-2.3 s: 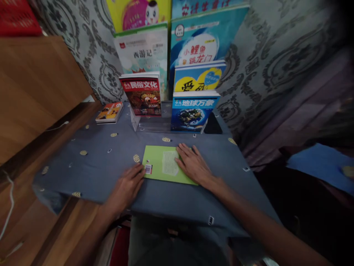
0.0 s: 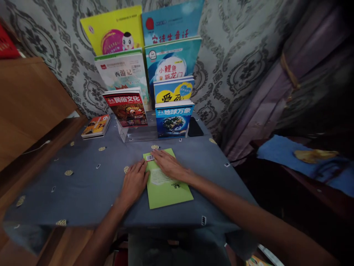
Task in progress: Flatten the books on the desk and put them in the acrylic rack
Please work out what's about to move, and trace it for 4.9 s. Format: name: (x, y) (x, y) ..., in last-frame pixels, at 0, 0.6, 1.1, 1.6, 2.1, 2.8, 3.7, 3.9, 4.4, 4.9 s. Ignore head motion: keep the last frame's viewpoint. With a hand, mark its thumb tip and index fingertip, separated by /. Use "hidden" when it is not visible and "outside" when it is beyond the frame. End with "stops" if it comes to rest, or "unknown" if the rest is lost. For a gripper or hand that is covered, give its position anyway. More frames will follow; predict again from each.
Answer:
green paperback with guitar-playing boy on cover: (165, 177) (164, 176) (164, 186) (167, 218) (169, 178) (165, 175) stops
left hand: (147, 171)/(149, 162) (147, 171)/(148, 163) (146, 179)/(149, 169) (136, 204)/(148, 189) (150, 187)/(151, 185) (148, 175)/(147, 171) (150, 165)/(152, 159) (150, 166)/(152, 158) (152, 159)/(153, 154) (164, 158)/(173, 152)
right hand: (156, 160)/(149, 154) (173, 174)/(166, 164) (184, 224)/(172, 202) (194, 251)/(180, 239) (190, 162)/(187, 149) (176, 155)/(173, 149) (164, 160)/(154, 152) (176, 157)/(167, 150) (182, 156)/(172, 150) (183, 155)/(173, 147)

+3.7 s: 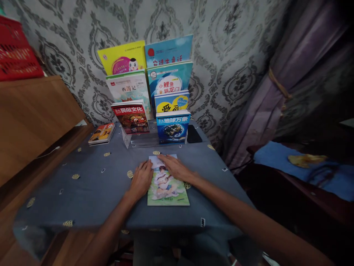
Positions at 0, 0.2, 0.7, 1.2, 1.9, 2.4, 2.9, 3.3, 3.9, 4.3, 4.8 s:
green paperback with guitar-playing boy on cover: (166, 179) (166, 179) (166, 179) (166, 179) (166, 179) (166, 179) (166, 179) (166, 180) (165, 176) (163, 171) (160, 161)
left hand: (151, 170)/(153, 164) (152, 170)/(153, 163) (154, 164)/(155, 160) (164, 163)/(173, 157) (168, 195)/(187, 197) (163, 200)/(168, 187) (156, 200)/(155, 184) (155, 177)/(155, 166) (155, 163)/(154, 159) (150, 160)/(149, 155) (150, 160)/(148, 151)
right hand: (165, 165)/(156, 158) (176, 162)/(168, 156) (182, 161)/(173, 155) (182, 160)/(173, 152) (177, 163)/(172, 155) (172, 181)/(167, 171) (173, 202)/(164, 188) (176, 182)/(173, 172) (176, 181)/(173, 170) (172, 163)/(172, 154) (172, 158)/(170, 152)

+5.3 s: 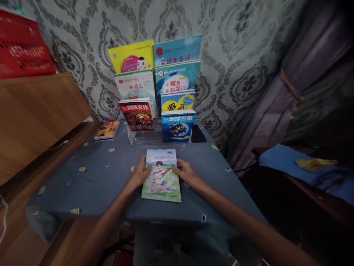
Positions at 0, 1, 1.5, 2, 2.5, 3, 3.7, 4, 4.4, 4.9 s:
green paperback with guitar-playing boy on cover: (161, 174) (154, 179) stops
left hand: (152, 166)/(150, 157) (150, 165)/(153, 162) (169, 174)/(166, 172) (173, 175)/(167, 167) (169, 175)/(167, 170) (169, 175)/(167, 170) (170, 176)/(167, 171) (171, 177)/(167, 172) (169, 174)/(167, 172) (171, 177)/(168, 170)
right hand: (169, 164)/(169, 163) (173, 158)/(168, 155) (178, 154)/(172, 152) (173, 161)/(168, 160) (175, 158)/(169, 156) stops

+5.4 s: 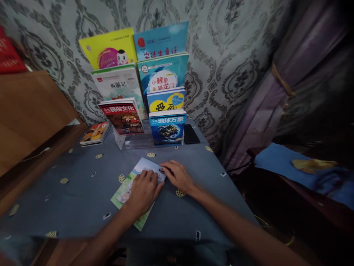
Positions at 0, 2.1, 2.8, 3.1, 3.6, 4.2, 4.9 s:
green paperback with guitar-playing boy on cover: (139, 189) (142, 188) (141, 191) (141, 190) (143, 189) (152, 185) (151, 184)
left hand: (160, 182)/(157, 177) (152, 172)/(151, 163) (139, 168)/(144, 155) (139, 166)/(144, 155) (138, 165)/(142, 156) (139, 167)/(144, 160) (147, 174)/(157, 170)
right hand: (163, 168)/(157, 166) (162, 173)/(156, 171) (149, 170)/(142, 168) (159, 174)/(152, 171) (166, 177)/(160, 174) (158, 172)/(154, 164) (169, 165)/(161, 160)

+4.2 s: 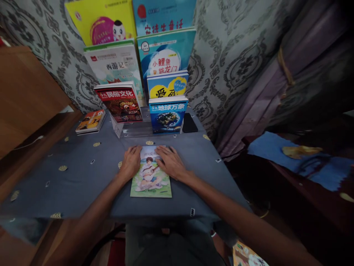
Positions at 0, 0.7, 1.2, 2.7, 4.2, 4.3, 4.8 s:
green paperback with guitar-playing boy on cover: (151, 171) (150, 170) (150, 170) (150, 170) (147, 157) (147, 155) (141, 148)
left hand: (138, 154)/(143, 148) (147, 161)/(156, 157) (152, 168)/(161, 164) (153, 198)/(163, 196) (129, 140)/(133, 143) (126, 138)/(132, 141) (120, 142)/(127, 145)
right hand: (157, 159)/(153, 151) (168, 152)/(160, 147) (169, 160)/(158, 154) (173, 204)/(164, 205) unknown

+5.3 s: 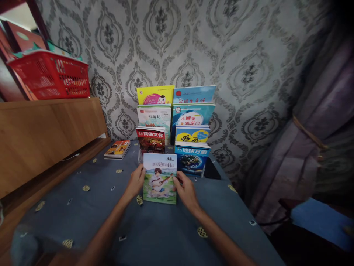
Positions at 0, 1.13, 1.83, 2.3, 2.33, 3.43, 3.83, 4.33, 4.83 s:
green paperback with guitar-playing boy on cover: (160, 179) (151, 132) (154, 137) (153, 139) (153, 139) (153, 141) stops
right hand: (172, 176)/(169, 176) (165, 135)/(164, 137) (165, 140)/(163, 138) (163, 144)/(163, 138) (163, 144)/(163, 138) (161, 145)/(164, 134) (160, 138)/(161, 124) (159, 139)/(160, 125) (159, 141)/(167, 125)

